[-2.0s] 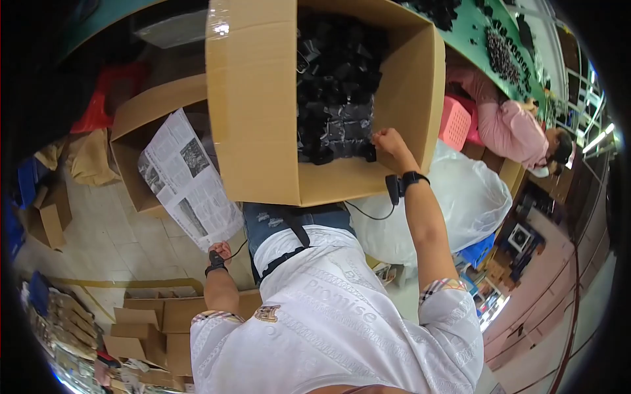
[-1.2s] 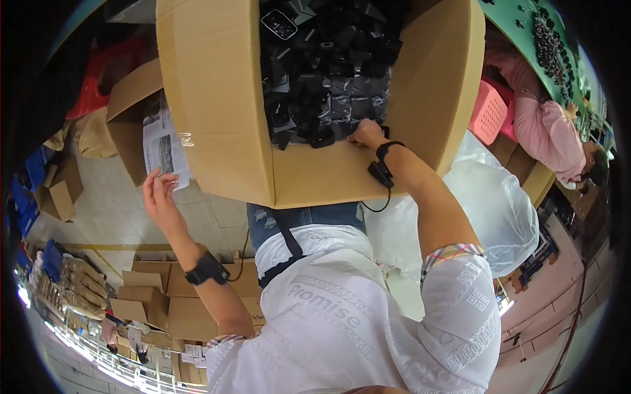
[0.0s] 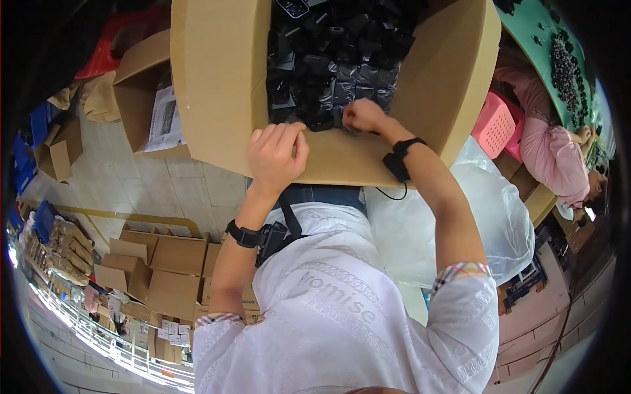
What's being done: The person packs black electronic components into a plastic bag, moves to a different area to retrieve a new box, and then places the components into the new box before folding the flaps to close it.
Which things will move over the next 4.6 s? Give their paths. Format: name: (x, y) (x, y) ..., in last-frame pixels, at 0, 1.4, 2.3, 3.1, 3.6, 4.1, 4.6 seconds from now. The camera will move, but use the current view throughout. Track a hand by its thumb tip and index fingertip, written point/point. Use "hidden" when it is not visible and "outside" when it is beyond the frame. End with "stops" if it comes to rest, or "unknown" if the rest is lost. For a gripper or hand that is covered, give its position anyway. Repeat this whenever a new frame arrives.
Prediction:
bunch of clear plastic bags: hidden (321, 137) (297, 155) (312, 134) (303, 146) (309, 145) (322, 137)
left hand: (297, 133)/(300, 129) (308, 147)/(314, 136) (293, 155)/(284, 160) (302, 156)/(300, 146) (287, 170)/(295, 147) (293, 166)/(298, 150) (320, 154)/(306, 149)
right hand: (347, 119)/(349, 120) (331, 139)/(332, 151) (339, 107)/(339, 114) (333, 159)/(333, 167) (316, 122)/(328, 120) (329, 125)/(334, 117) (340, 143)/(341, 133)

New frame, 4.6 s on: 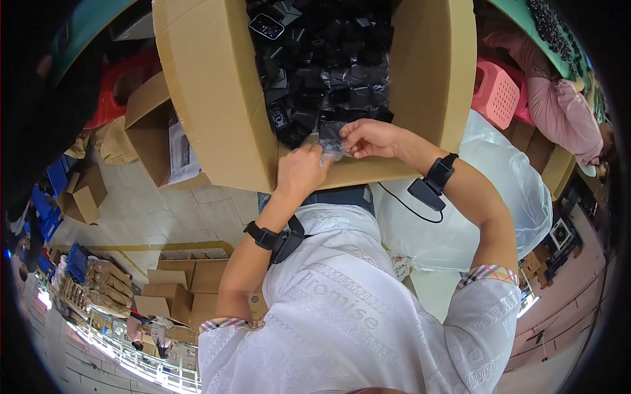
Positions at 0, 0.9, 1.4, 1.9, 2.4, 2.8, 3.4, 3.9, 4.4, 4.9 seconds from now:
bunch of clear plastic bags: (327, 145) (314, 172) (322, 147) (285, 152) (303, 147) (306, 165) (294, 188) (302, 186) (306, 183) (307, 180)
left hand: (329, 161)/(315, 158) (306, 175)/(313, 170) (321, 166)/(314, 166) (289, 175)/(283, 178) (320, 176)/(313, 171) (305, 155)/(310, 153) (299, 185)/(302, 179) (305, 183)/(303, 174) stops
right hand: (346, 146)/(344, 137) (336, 116)/(338, 120) (326, 161)/(332, 170) (313, 131)/(317, 138) (309, 157)/(321, 170) (307, 197)/(312, 187) (323, 122)/(327, 118) (307, 130)/(313, 129) (312, 126)/(325, 126) (314, 127)/(316, 128)

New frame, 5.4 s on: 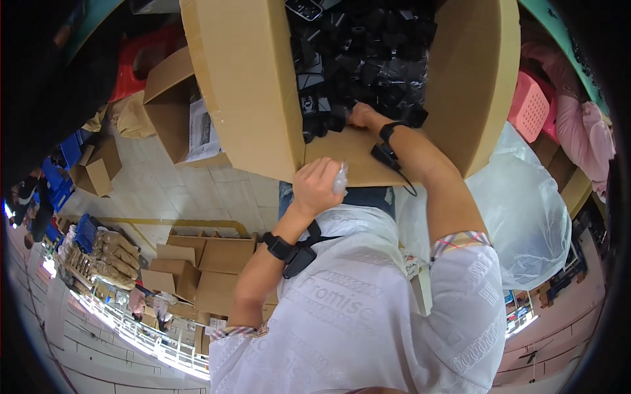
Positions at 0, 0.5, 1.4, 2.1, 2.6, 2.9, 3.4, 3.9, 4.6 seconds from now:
bunch of clear plastic bags: (340, 178) (341, 177) (341, 175) (339, 174) (343, 173) (345, 164) (348, 159) (334, 163) (338, 171)
left hand: (337, 176)/(337, 168) (339, 171)/(336, 165) (337, 174)/(336, 164) (335, 172)/(334, 162) (338, 171)/(337, 165) (344, 169)/(340, 156) (362, 157)/(350, 142) (333, 141)/(336, 143) (330, 163)/(334, 158)
right hand: (347, 123)/(352, 124) (363, 124)/(365, 124) (322, 115)/(331, 109) (319, 114)/(329, 108) (330, 113)/(331, 113) (362, 125)/(364, 130) (374, 153)/(375, 158) (387, 154)/(385, 146) (414, 102)/(414, 100)

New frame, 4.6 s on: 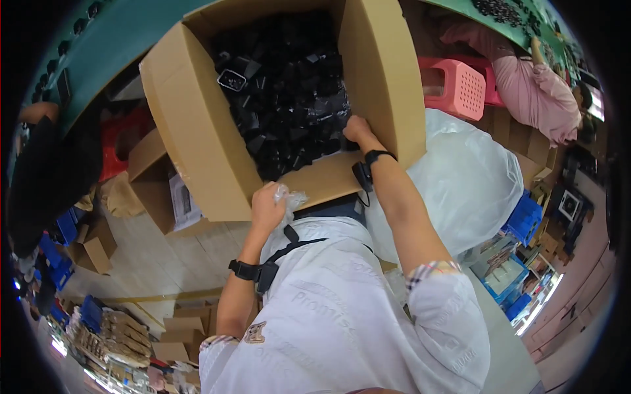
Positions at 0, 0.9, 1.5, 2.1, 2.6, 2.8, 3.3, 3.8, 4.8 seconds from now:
bunch of clear plastic bags: (289, 202) (290, 193) (290, 192) (297, 185) stops
left hand: (281, 197)/(283, 192) (282, 196)/(282, 190) (287, 187)/(284, 185) (299, 170)/(292, 172) (284, 184)/(278, 178) (282, 187)/(277, 182) unknown
right hand: (348, 128)/(349, 126) (346, 144)/(349, 141) (332, 143)/(340, 147) (329, 149)/(329, 156) (343, 129)/(341, 132) (336, 132)/(335, 134) (330, 129)/(330, 133) (332, 132)/(334, 136) (335, 105)/(334, 112)

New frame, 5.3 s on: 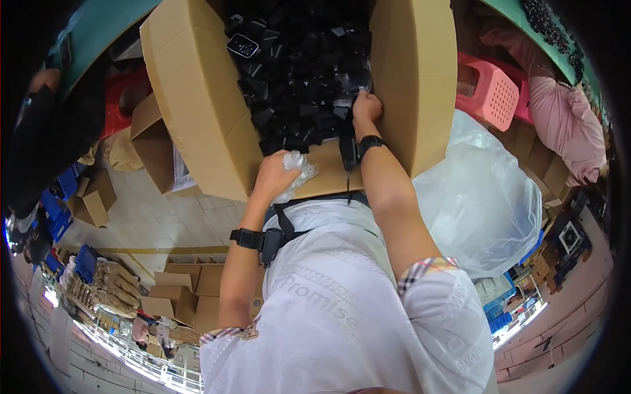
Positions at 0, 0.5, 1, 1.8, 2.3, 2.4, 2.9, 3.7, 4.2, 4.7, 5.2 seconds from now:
bunch of clear plastic bags: (298, 168) (303, 164) (303, 164) (317, 156) (297, 162) (298, 166) (288, 167) (288, 163) (290, 165) stops
left hand: (298, 170)/(297, 162) (303, 166)/(300, 159) (302, 165)/(297, 159) (315, 163)/(318, 130) (298, 155)/(294, 149) (298, 160)/(292, 156) (291, 163)/(285, 152) (286, 163)/(282, 156) (291, 165)/(286, 157) (295, 160)/(288, 150) (288, 169)/(287, 162)
right hand: (360, 94)/(359, 98) (358, 102)/(361, 105) (353, 95)/(355, 85) (322, 152)/(323, 156) (335, 93)/(339, 88) (330, 92)/(338, 89) (328, 97)/(331, 99) (292, 137)/(293, 143) (309, 101)/(313, 99) (324, 110)/(322, 112) (306, 158)/(310, 162)

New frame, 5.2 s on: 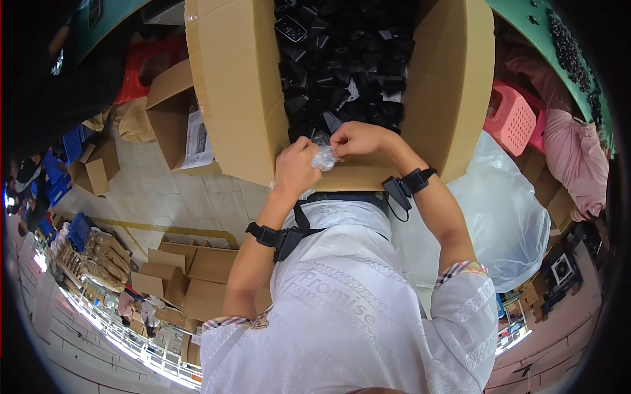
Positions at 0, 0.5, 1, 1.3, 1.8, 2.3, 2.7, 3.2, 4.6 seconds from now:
right hand: (336, 153)/(339, 158) (319, 94)/(316, 83) (314, 98)/(313, 89) (347, 120)/(349, 115) (320, 101)/(328, 92) (331, 89)/(331, 91) (336, 149)/(337, 153) (321, 95)/(323, 92) (324, 99)/(326, 98)

